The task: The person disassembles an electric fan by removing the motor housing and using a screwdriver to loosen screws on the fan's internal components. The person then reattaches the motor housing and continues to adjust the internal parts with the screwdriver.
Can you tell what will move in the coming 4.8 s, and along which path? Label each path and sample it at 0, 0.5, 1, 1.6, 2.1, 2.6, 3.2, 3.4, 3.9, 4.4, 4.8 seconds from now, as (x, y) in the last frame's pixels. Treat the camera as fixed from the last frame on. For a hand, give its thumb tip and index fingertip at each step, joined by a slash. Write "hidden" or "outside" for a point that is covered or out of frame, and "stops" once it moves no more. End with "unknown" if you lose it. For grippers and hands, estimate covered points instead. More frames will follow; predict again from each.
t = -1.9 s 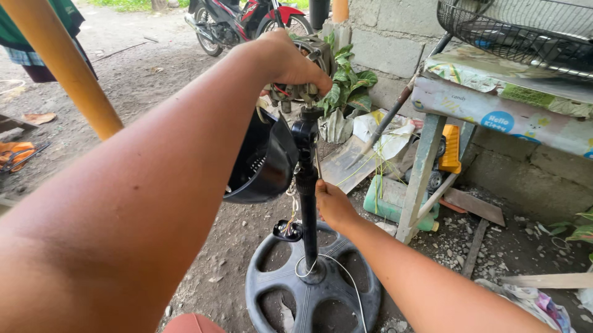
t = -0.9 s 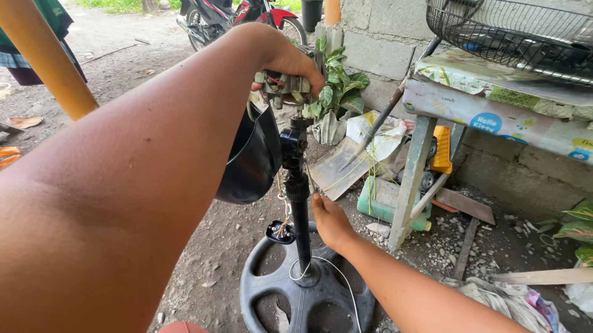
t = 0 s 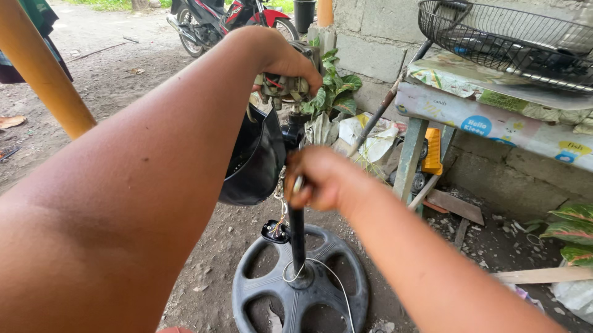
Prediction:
silver combination wrench: (299, 176) (314, 87) (311, 105) (326, 99) (325, 92) (323, 89) (329, 87) (327, 88) (333, 88) (353, 121) (342, 173)
metal fan motor: (287, 77) (286, 81) (291, 81) (297, 82) (300, 81) (296, 79) (296, 79) (296, 80) (291, 75) (289, 86) (294, 83)
black plastic motor housing: (252, 159) (258, 162) (257, 159) (259, 159) (261, 156) (257, 153) (258, 157) (258, 157) (257, 159) (256, 170) (262, 165)
left hand: (317, 94)/(298, 96) (322, 81)/(299, 88) (322, 79)/(295, 83) (324, 77)/(288, 71) (328, 65)/(296, 72) (331, 70)/(296, 80) (328, 75)/(289, 77) (327, 75)/(289, 81) (324, 68)/(284, 81) (323, 74)/(290, 68) (326, 68)/(285, 73)
right hand: (286, 167)/(292, 162) (315, 78)/(294, 89) (295, 91)/(322, 75) (318, 80)/(327, 68) (322, 62)/(328, 55) (328, 56)/(328, 39) (340, 56)/(335, 43) (336, 58)/(330, 45) (344, 59)/(343, 43) (379, 90)/(387, 86) (360, 196)/(359, 191)

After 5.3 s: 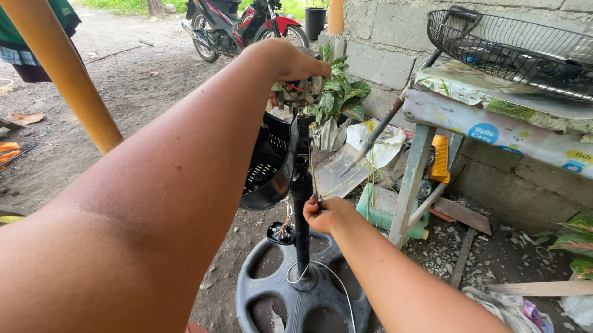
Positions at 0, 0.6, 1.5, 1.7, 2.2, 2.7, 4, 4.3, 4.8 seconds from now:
silver combination wrench: (314, 180) (316, 178) (311, 179) (309, 178) (310, 180) (352, 224) (312, 192) (321, 185) hidden
metal fan motor: (298, 85) (300, 84) (300, 85) (301, 86) (306, 88) (296, 91) (283, 82) (298, 87) (305, 85)
black plastic motor housing: (266, 163) (266, 161) (269, 164) (271, 163) (280, 166) (259, 171) (239, 138) (244, 160) (291, 169)
left hand: (331, 74)/(294, 74) (331, 73)/(293, 76) (332, 74)/(289, 77) (333, 72)/(291, 76) (338, 76)/(300, 74) (336, 104)/(308, 109) (274, 116)/(252, 83) (303, 111)/(257, 92) (311, 114)/(270, 80)
right hand: (316, 204)/(317, 200) (325, 184)/(317, 210) (310, 204)/(311, 211) (306, 205)/(306, 209) (302, 195)/(299, 202) (361, 234)/(357, 260) (320, 197)/(323, 230) (328, 187)/(323, 214) (306, 219)/(317, 226)

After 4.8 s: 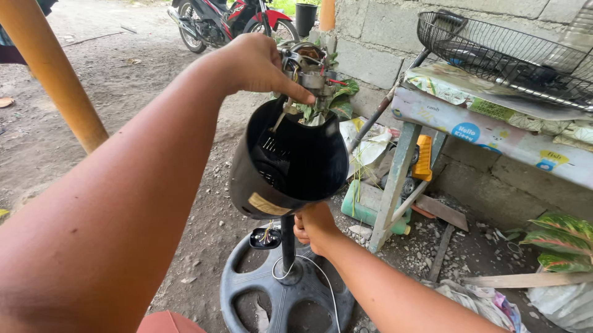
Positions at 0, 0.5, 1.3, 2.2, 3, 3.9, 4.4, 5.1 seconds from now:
silver combination wrench: hidden hidden (300, 175) hidden hidden (364, 107) (431, 150) hidden
black plastic motor housing: (288, 157) (256, 158) (246, 154) (263, 156) (267, 159) (265, 159) (275, 164) (298, 167)
left hand: (311, 103)/(271, 67) (316, 97)/(265, 31) (317, 96)/(269, 44) (317, 89)/(279, 52) (322, 92)/(281, 54) (324, 93)/(278, 55) (336, 88)/(269, 40) (343, 82)/(265, 35)
right hand: (298, 210)/(309, 217) (305, 188)/(297, 193) (297, 189)/(295, 203) (302, 190)/(302, 195) (310, 171)/(300, 200) (337, 96)/(358, 96) (419, 164)/(419, 176) outside

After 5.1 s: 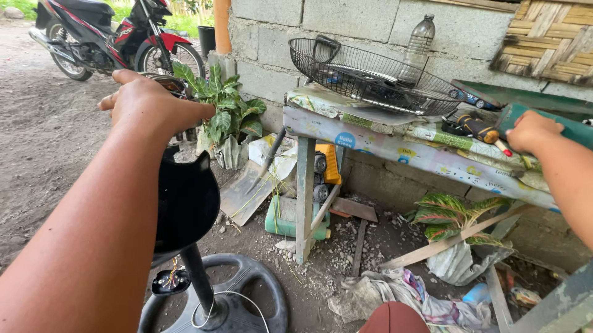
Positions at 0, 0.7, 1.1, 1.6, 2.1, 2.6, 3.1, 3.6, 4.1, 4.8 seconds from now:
black and yellow screwdriver: (474, 127) (484, 103) (369, 87) (245, 115) (240, 119) (238, 115) (236, 112) (243, 106) (240, 101) (235, 104)
black plastic motor housing: (181, 203) (179, 202) (168, 207) stops
left hand: (208, 113)/(110, 74) (208, 116)/(103, 76) (204, 140)/(109, 75) (201, 133)/(117, 84) (205, 135)/(115, 82) (202, 134)/(110, 79) (206, 134)/(109, 73) (208, 125)/(110, 73) stops
right hand: (504, 133)/(519, 127) (498, 102)/(513, 112) (410, 97)/(393, 113) (298, 121)/(298, 130) (302, 120)/(294, 141) (307, 107)/(292, 129) (267, 121)/(267, 126) (280, 130)/(271, 92) (271, 96)/(271, 105) (259, 102)/(265, 108)

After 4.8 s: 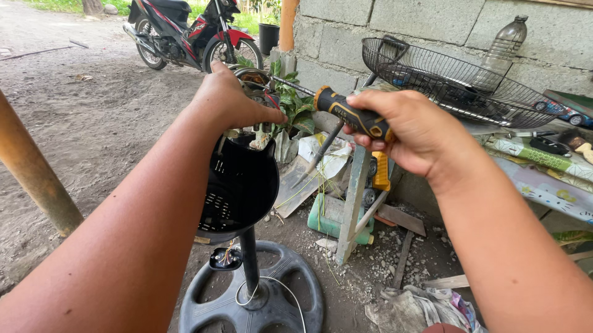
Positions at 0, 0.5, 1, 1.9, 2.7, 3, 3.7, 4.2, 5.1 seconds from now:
black and yellow screwdriver: (332, 102) (333, 110) (339, 105) (335, 109) (339, 114) (346, 99) (299, 64) (303, 63) (297, 67)
right hand: (347, 102)/(346, 109) (345, 134)/(364, 105) (354, 135)/(357, 96) (346, 122)/(352, 116) (347, 150)/(356, 113) (344, 126)/(347, 129) (271, 71)/(278, 74) (281, 72)/(283, 78) (271, 73)/(280, 77)

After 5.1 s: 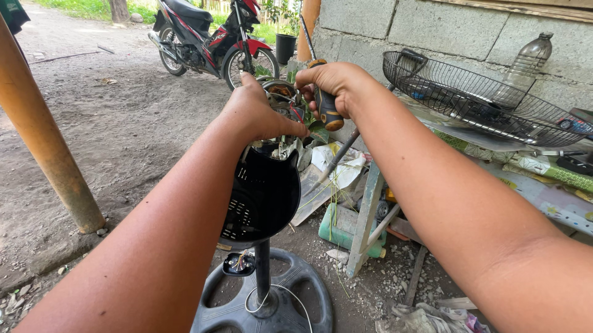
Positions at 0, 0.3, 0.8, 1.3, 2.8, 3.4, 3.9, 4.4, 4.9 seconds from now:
black and yellow screwdriver: (321, 79) (325, 81) (320, 76) (321, 77) (359, 136) (358, 136) (357, 134) (356, 133) (357, 128)
right hand: (295, 84)/(303, 88) (302, 88)/(308, 92) (297, 84)/(303, 87) (297, 84)/(304, 87) (342, 134)/(341, 150) (342, 135)/(344, 150) (342, 129)/(340, 148) (343, 126)/(340, 147) (343, 112)/(337, 142)

